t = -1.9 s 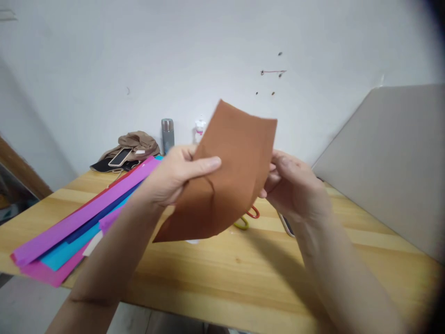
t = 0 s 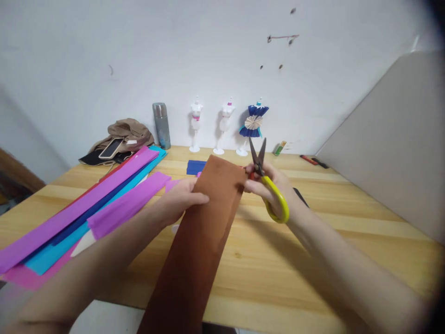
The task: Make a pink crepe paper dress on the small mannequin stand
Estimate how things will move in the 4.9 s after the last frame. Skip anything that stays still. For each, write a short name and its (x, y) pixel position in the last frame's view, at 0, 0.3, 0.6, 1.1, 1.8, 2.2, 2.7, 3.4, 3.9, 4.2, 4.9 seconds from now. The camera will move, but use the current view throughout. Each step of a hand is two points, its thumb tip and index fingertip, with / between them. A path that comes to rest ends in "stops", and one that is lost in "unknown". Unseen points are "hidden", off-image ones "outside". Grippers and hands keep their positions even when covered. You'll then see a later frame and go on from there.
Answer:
brown crepe paper sheet: (200, 237) (205, 221) (193, 210) (184, 211) (185, 217) (185, 217) stops
scissors with red and yellow handles: (266, 182) (271, 150) (286, 166) (278, 170) (272, 174) (271, 174) (272, 174) (271, 174) stops
left hand: (216, 205)/(224, 192) (236, 163)/(235, 158) (216, 153)/(214, 152) (212, 159)/(208, 160) (218, 167)/(220, 163) (218, 168)/(220, 163) (220, 167)/(221, 159) (219, 168)/(219, 164) (219, 169)/(222, 161) (219, 167)/(223, 161) (218, 163)/(219, 164)
right hand: (239, 182)/(248, 173) (236, 147)/(250, 141) (257, 173)/(262, 161) (255, 180)/(253, 169) (247, 181)/(245, 173) (244, 181)/(243, 174) (245, 180)/(244, 174) (244, 180)/(247, 176) (245, 183)/(248, 179) stops

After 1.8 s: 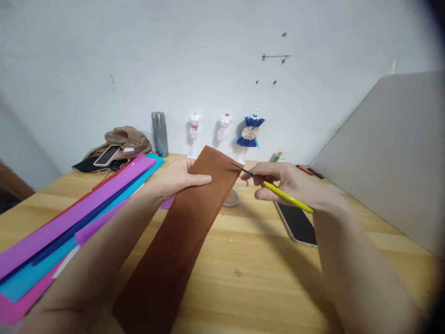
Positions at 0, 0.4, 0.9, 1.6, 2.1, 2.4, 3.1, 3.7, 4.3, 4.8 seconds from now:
brown crepe paper sheet: (182, 232) (182, 232) (183, 233) (182, 233) (181, 233) (181, 234) (180, 235) (179, 238) (180, 240) (181, 241)
left hand: (218, 179)/(219, 174) (217, 180)/(219, 174) (219, 179)/(220, 170) (218, 180)/(218, 176) (218, 181)/(221, 172) (218, 179)/(221, 172) (217, 175)/(218, 175) (219, 179)/(218, 179) (220, 181)/(220, 182) (223, 183)/(221, 187)
right hand: (247, 194)/(244, 185) (244, 194)/(242, 186) (244, 193)/(243, 186) (244, 193)/(246, 188) (245, 196)/(247, 191) (243, 196)/(247, 191) (245, 193)/(246, 194) (246, 196)/(247, 197) (246, 196)/(242, 197) (244, 197)/(247, 200)

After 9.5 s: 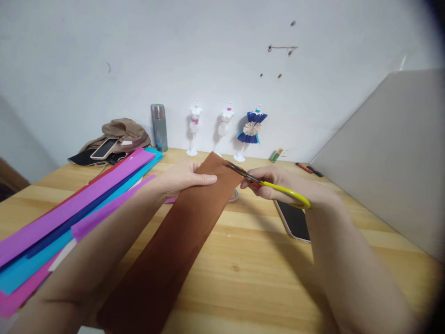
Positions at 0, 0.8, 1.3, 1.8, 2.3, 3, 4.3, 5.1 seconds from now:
brown crepe paper sheet: (175, 237) (172, 234) (164, 201) (169, 230) (166, 230) (167, 230) (165, 140) (167, 175)
scissors with red and yellow handles: (267, 186) (271, 188) (243, 211) (235, 224) (235, 224) (235, 224) (252, 207) (244, 178)
left hand: (224, 180)/(222, 183) (215, 171)/(213, 171) (182, 142)/(184, 144) (214, 173)/(214, 174) (216, 176)/(213, 179) (213, 181)/(213, 182) (195, 122)/(192, 126) (189, 165)/(181, 167)
right hand: (250, 194)/(244, 194) (252, 198)/(246, 193) (242, 217)/(244, 214) unknown

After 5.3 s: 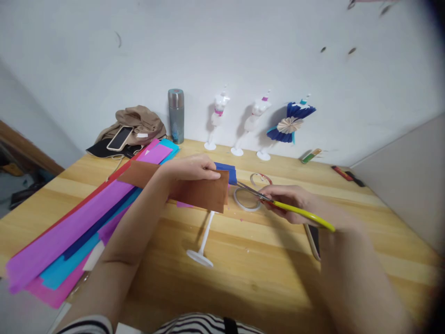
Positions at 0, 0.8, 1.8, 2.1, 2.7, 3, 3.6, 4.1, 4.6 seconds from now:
scissors with red and yellow handles: (281, 205) hidden (279, 202) (277, 203) (271, 205) (271, 205) (269, 209) stops
left hand: (219, 177)/(204, 179) (219, 178)/(203, 177) (222, 175)/(205, 175) (223, 174)/(205, 174) (224, 176)/(206, 175) (223, 179)/(206, 180) (224, 186)/(206, 185) (224, 190)/(205, 186) (229, 192)/(209, 190)

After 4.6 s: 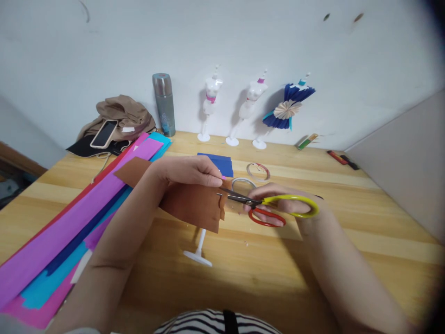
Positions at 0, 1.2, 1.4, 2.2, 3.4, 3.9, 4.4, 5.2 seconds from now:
brown crepe paper sheet: (181, 198) (182, 200) (182, 200) (182, 200) hidden (83, 222) (97, 211) (97, 211)
scissors with red and yellow handles: (270, 206) (269, 208) (269, 207) (267, 207) (279, 213) (280, 205) (287, 193) (267, 188)
small brown paper strip: hidden hidden hidden hidden (229, 217) (229, 217) (231, 194) (234, 157)
left hand: (224, 190)/(202, 188) (224, 194)/(203, 189) (223, 195)/(203, 191) (227, 195)/(208, 195) unknown

